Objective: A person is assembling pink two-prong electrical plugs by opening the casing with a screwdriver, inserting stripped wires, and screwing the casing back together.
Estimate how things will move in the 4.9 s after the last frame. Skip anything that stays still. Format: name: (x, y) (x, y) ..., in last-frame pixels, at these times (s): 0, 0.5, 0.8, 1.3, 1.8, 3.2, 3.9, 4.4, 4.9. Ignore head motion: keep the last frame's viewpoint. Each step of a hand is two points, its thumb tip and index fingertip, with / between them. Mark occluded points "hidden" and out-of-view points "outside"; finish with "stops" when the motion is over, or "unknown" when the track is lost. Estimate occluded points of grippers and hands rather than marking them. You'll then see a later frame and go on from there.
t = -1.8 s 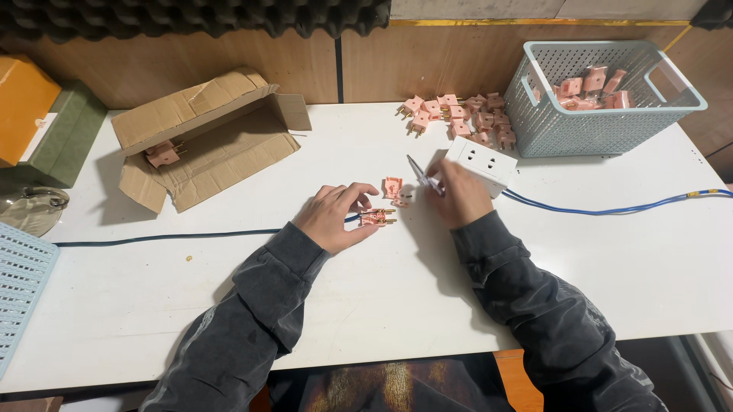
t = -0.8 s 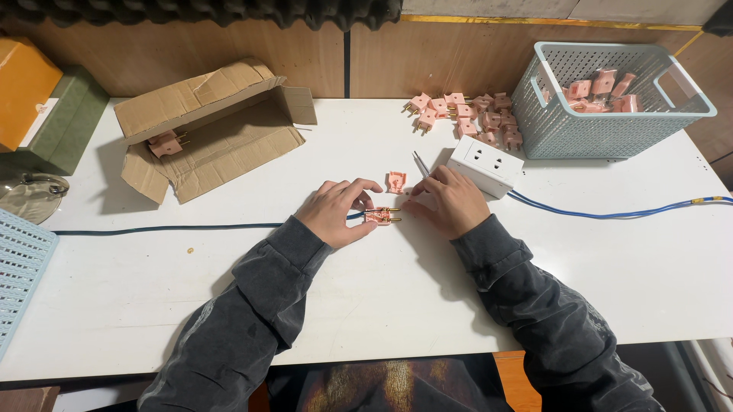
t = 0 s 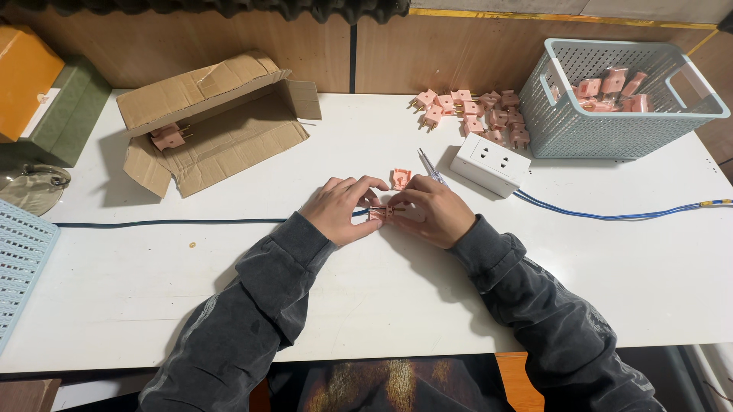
clear-handled screwdriver: (432, 169) (438, 177) (432, 179) (442, 170) (417, 182) (398, 190) (402, 190) stops
left hand: (379, 223)/(383, 189) (389, 224)/(387, 199) (392, 218)/(389, 206) (394, 220)/(388, 205) (392, 219)/(389, 203) (390, 221)/(385, 208) stops
right hand: (393, 220)/(392, 206) (443, 200)/(457, 181) (447, 197)/(459, 192) (452, 153)/(452, 138) (427, 172)/(421, 159) (390, 184)/(384, 166) (399, 176)/(390, 161) (395, 177)/(386, 158) (391, 175)/(393, 161)

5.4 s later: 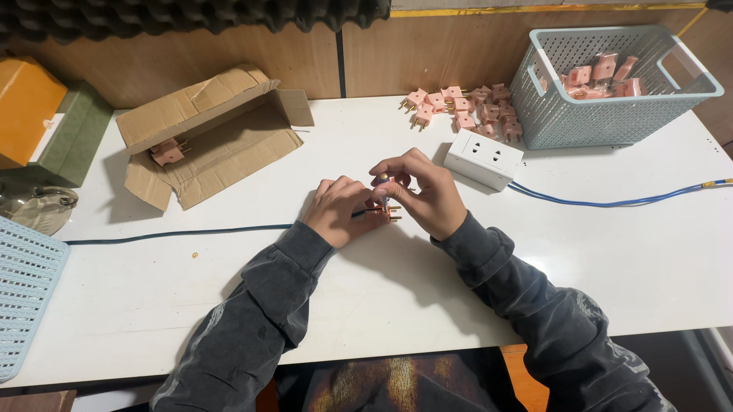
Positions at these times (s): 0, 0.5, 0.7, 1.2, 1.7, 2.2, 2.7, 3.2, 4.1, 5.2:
clear-handled screwdriver: (384, 190) (435, 155) (438, 157) (426, 168) (406, 161) stops
pink two-prong plug body: (381, 213) (381, 213) (379, 216) (379, 216) (376, 213) (377, 213) (372, 208) (378, 198) (374, 193) (382, 209)
pink plug cover: (392, 179) (392, 179) (394, 176) (392, 175) (381, 195) (377, 208) (372, 203) (378, 195) (374, 190) (382, 205)
left hand: (380, 220)/(371, 211) (389, 221)/(378, 204) (399, 184)/(382, 172) (389, 177)/(390, 175) (361, 233)/(361, 193) (364, 220)/(363, 191) (367, 215)/(366, 194) (368, 201)/(365, 196) (368, 196)/(366, 199) (382, 215)/(379, 214)
right hand: (374, 191)/(375, 173) (428, 155)/(440, 144) (434, 161)/(438, 151) (409, 183)/(405, 152) (383, 209)/(383, 186) (378, 221)/(377, 200) (380, 215)/(376, 200) (386, 203)/(379, 187) (404, 186)/(409, 182) (384, 210)/(385, 196)

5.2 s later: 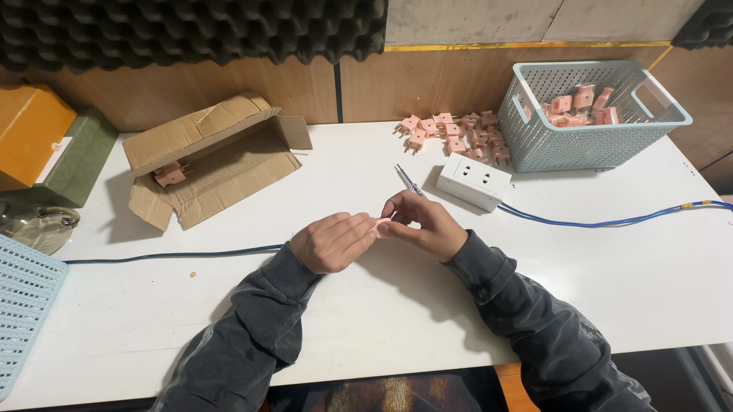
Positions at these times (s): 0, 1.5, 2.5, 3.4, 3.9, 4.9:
pink two-prong plug body: (381, 229) (374, 207) (364, 197) (367, 201) (377, 214) (361, 189)
pink plug cover: (381, 225) (373, 205) (363, 196) (367, 199) (377, 212) (361, 188)
small metal screw: hidden hidden (407, 250) (392, 235) (383, 214) (361, 189)
left hand: (381, 235)/(378, 234) (371, 212)/(376, 205) (360, 203)/(360, 198) (362, 206)/(364, 202) (374, 219)/(378, 214) (355, 198)/(355, 191)
right hand: (382, 230)/(384, 217) (374, 217)/(378, 211) (413, 241)/(415, 232) (390, 240)/(391, 236) (380, 216)/(377, 214) (424, 204)/(431, 199)

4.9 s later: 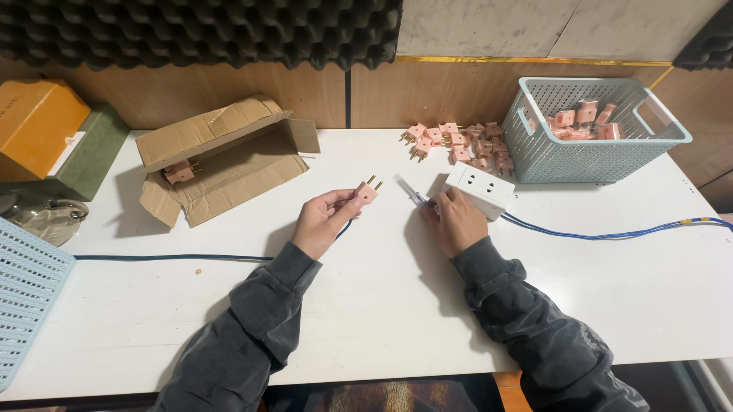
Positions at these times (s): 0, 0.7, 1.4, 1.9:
clear-handled screwdriver: (417, 197) (383, 208) stops
pink two-prong plug body: (366, 193) (352, 182) stops
pink plug cover: (366, 192) (352, 181) stops
small metal screw: (366, 193) (352, 184) stops
left hand: (361, 202)/(361, 195) (347, 190)/(348, 185) stops
right hand: (428, 210)/(434, 206) (404, 218)/(400, 208) (400, 222)/(397, 210) (394, 224)/(389, 208)

